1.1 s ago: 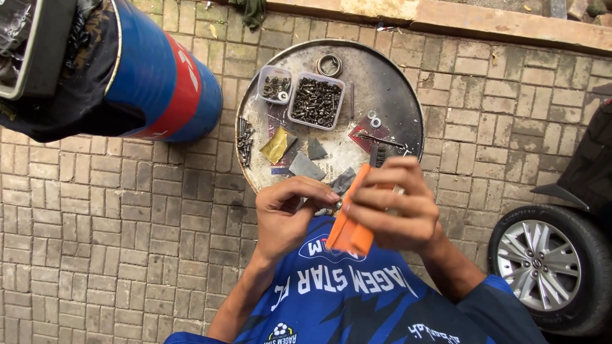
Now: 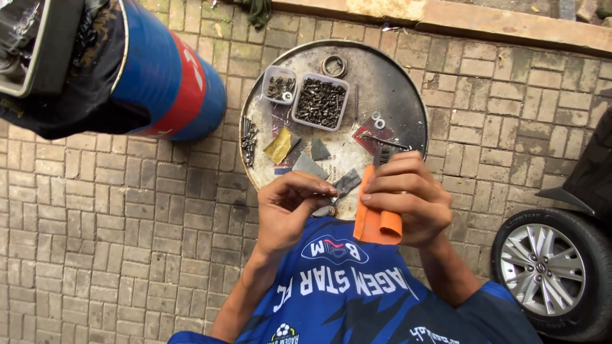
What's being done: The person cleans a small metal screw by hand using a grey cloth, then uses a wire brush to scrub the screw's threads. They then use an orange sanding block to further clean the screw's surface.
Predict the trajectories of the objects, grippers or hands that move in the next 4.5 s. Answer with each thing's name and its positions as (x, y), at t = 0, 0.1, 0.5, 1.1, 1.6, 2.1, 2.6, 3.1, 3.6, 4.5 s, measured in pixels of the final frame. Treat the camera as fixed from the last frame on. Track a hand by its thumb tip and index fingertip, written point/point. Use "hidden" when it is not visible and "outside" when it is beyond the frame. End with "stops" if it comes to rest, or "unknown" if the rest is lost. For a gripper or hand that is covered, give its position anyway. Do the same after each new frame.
orange sanding block: (377, 208) (372, 211) (357, 221) (369, 197) (343, 207) (355, 194) (352, 192) (350, 192) (352, 193) (357, 174)
left hand: (331, 198)/(325, 191) (332, 198)/(326, 190) (336, 202)/(330, 199) (331, 188)/(330, 179) (330, 187)/(330, 181) (332, 187)/(332, 184) (330, 187)/(330, 184) (331, 188)/(331, 185) (332, 190)/(331, 189) (322, 180)/(323, 179)
right hand: (362, 218)/(360, 202) (355, 214)/(353, 201) (346, 227)/(344, 219) (359, 211)/(355, 183) (334, 211)/(334, 206) (354, 205)/(336, 203) (348, 202)/(333, 199) (347, 201)/(329, 201) (347, 207)/(331, 201) (353, 190)/(336, 180)

